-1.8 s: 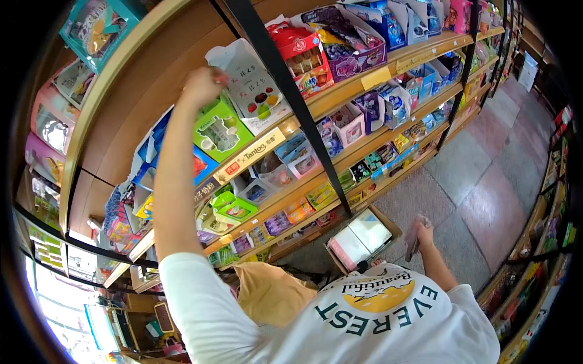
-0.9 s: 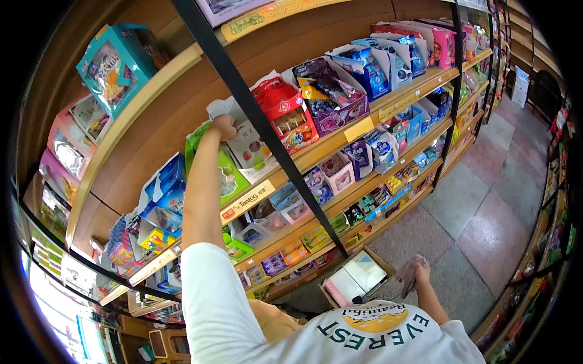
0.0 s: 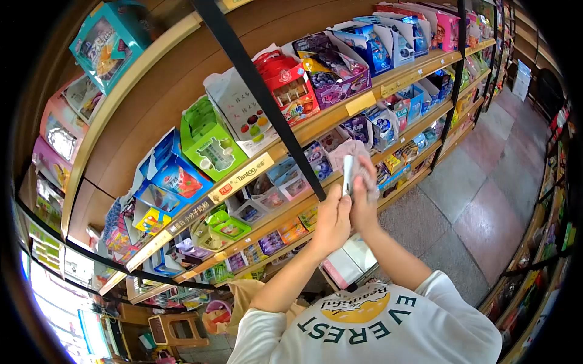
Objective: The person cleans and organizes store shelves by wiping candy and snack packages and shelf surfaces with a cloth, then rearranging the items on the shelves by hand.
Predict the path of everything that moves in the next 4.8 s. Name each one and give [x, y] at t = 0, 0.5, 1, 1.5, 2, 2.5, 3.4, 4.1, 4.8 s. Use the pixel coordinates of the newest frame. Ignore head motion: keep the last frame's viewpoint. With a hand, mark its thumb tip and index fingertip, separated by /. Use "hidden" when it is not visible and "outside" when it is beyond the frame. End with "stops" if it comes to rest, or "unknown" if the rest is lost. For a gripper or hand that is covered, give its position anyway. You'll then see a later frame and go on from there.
pinkish-gray cleaning cloth: [357, 164] [380, 210] [358, 210] [343, 215] [367, 210] [381, 212] [367, 216] [346, 217] [354, 225]
white snack packet with fruit pictures: [348, 176] [349, 206] [317, 191] [304, 172] [198, 159] [244, 111] hidden hidden hidden
green Kalipo pouch: hidden hidden hidden hidden hidden hidden [198, 125] [207, 215] [212, 232]
left hand: [344, 197]/[347, 196] [327, 199]/[335, 198] [313, 194]/[313, 185] [300, 174]/[290, 169] [188, 164]/[185, 160] [252, 99]/[241, 96] [194, 121]/[192, 118] [181, 193]/[184, 203] [183, 216]/[189, 215]
right hand: [359, 177]/[357, 160] [379, 200]/[367, 195] [339, 222]/[342, 184] [336, 212]/[338, 186] [366, 207]/[367, 192] [384, 209]/[385, 194] [367, 211]/[368, 197] [345, 214]/[346, 199] [354, 221]/[355, 208]

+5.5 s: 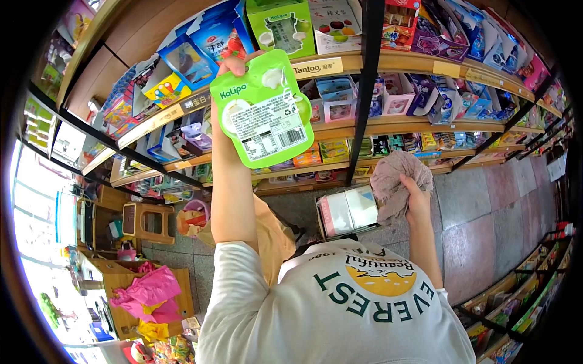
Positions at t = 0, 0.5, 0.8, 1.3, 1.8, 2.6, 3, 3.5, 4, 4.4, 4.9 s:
pinkish-gray cleaning cloth: [398, 182] [399, 183] [399, 183] [399, 183] [406, 162] [410, 148] [381, 124] [327, 57] [319, 118] [367, 249] [253, 335]
green Kalipo pouch: [262, 110] [262, 111] [262, 111] [264, 111] [281, 114] [294, 120] [277, 122] [195, 162] [197, 175] [205, 262] [194, 361]
green Kalipo display box: [281, 27] [281, 27] [281, 27] [281, 27] [281, 27] [281, 27] [281, 27] [271, 27] [258, 60] [288, 182] [214, 335]
left hand: [230, 74]/[241, 75] [227, 76]/[241, 77] [233, 75]/[242, 76] [236, 74]/[244, 76] [259, 75]/[263, 76] [272, 81]/[280, 86] [252, 83]/[261, 86] [173, 139]/[181, 140] [178, 152]/[183, 152] [173, 248]/[177, 246] [174, 358]/[174, 358]

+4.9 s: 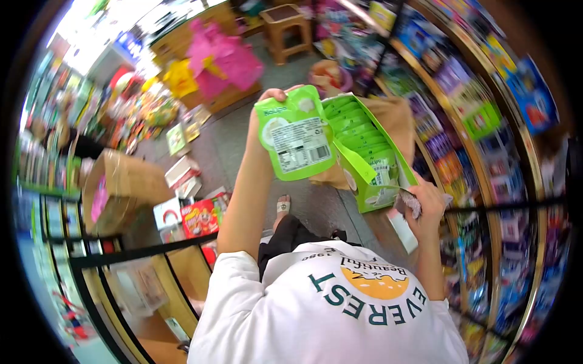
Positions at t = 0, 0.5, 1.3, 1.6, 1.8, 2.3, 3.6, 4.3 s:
pinkish-gray cleaning cloth: [415, 202] [193, 116] [122, 78] [110, 98] [121, 92] [146, 79] [154, 88] [165, 97]
green Kalipo pouch: [295, 134] [161, 115] hidden hidden hidden hidden hidden hidden
green Kalipo display box: [366, 153] [171, 123] [109, 109] [102, 114] [99, 114] [119, 109] [143, 149] [150, 153]
left hand: [279, 99]/[282, 99] [154, 112]/[157, 110] [107, 110]/[109, 115] [106, 117]/[112, 113] [105, 120]/[109, 116] [116, 116]/[121, 115] [144, 150]/[148, 155] [152, 162]/[151, 161]
right hand: [409, 200]/[414, 192] [190, 119]/[188, 111] [117, 94]/[114, 94] [108, 100]/[107, 100] [110, 100]/[101, 104] [146, 79]/[145, 78] [154, 86]/[153, 86] [165, 97]/[164, 96]

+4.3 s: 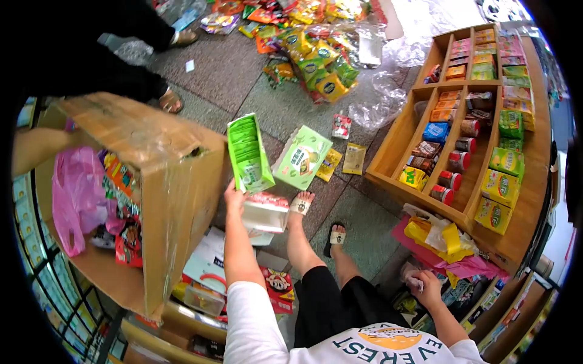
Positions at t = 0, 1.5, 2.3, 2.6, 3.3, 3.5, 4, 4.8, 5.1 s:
pinkish-gray cleaning cloth: [413, 278] outside hidden hidden outside outside outside outside outside
left hand: [242, 189]/[239, 174] [418, 324]/[417, 317] outside outside [416, 349]/[417, 345] outside unknown
right hand: [414, 286]/[415, 278] outside outside/[330, 362] [346, 362]/[339, 361] outside outside outside outside outside

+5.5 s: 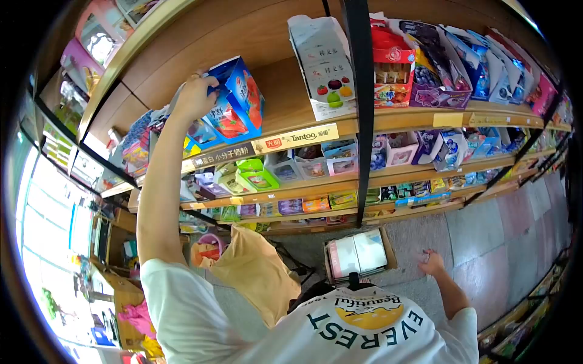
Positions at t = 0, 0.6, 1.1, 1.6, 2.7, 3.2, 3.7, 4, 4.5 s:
pinkish-gray cleaning cloth: [424, 261] [413, 265] [404, 268] [402, 288] [349, 202] [314, 214] [361, 245] [338, 227] [335, 242]
blue strawberry candy display box: [232, 102] [233, 96] [258, 100] stops
blue plum candy packet: hidden hidden hidden hidden [248, 219] [303, 229] [334, 234] [317, 220] [287, 218]
left hand: [216, 92]/[216, 85] [242, 94]/[235, 89] [185, 75]/[183, 77] [191, 93]/[197, 74] [221, 201]/[222, 196] [304, 232]/[311, 225] [311, 223]/[320, 221] [300, 231]/[302, 225] [281, 227]/[283, 214]
right hand: [421, 264]/[428, 250] [413, 279]/[427, 275] [404, 271]/[420, 263] [403, 287]/[412, 286] [359, 211]/[365, 194] [317, 208]/[320, 199] [366, 218]/[348, 217] [326, 240]/[330, 213] [333, 257]/[336, 239]

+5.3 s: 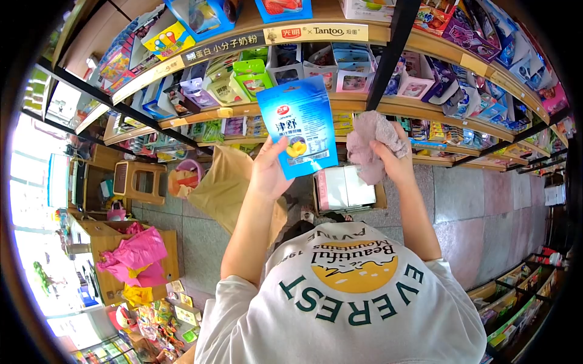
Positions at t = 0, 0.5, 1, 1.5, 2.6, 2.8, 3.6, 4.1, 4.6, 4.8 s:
pinkish-gray cleaning cloth: [373, 143] [366, 131] [361, 127] [363, 126] [315, 96] [317, 111] [290, 118] [274, 118] [189, 68] [179, 92]
blue plum candy packet: [298, 127] [293, 125] [287, 118] [289, 115] [158, 35] outside hidden hidden hidden hidden
slim yellow candy packet: hidden hidden hidden hidden hidden hidden hidden [190, 18] [142, 53] hidden
left hand: [284, 137]/[293, 121] [270, 131]/[289, 119] [260, 124]/[282, 110] [261, 121]/[284, 107] [152, 48]/[151, 45] outside [156, 6]/[156, 7] [186, 9]/[185, 9] [156, 84]/[153, 81] [191, 126]/[188, 119]
right hand: [373, 143]/[378, 128] [364, 133]/[372, 115] [358, 129]/[367, 112] [361, 127]/[369, 111] [307, 98]/[317, 74] [314, 110]/[323, 90] [287, 116]/[297, 96] [272, 116]/[281, 96] [184, 77]/[195, 60] [169, 76]/[176, 66]

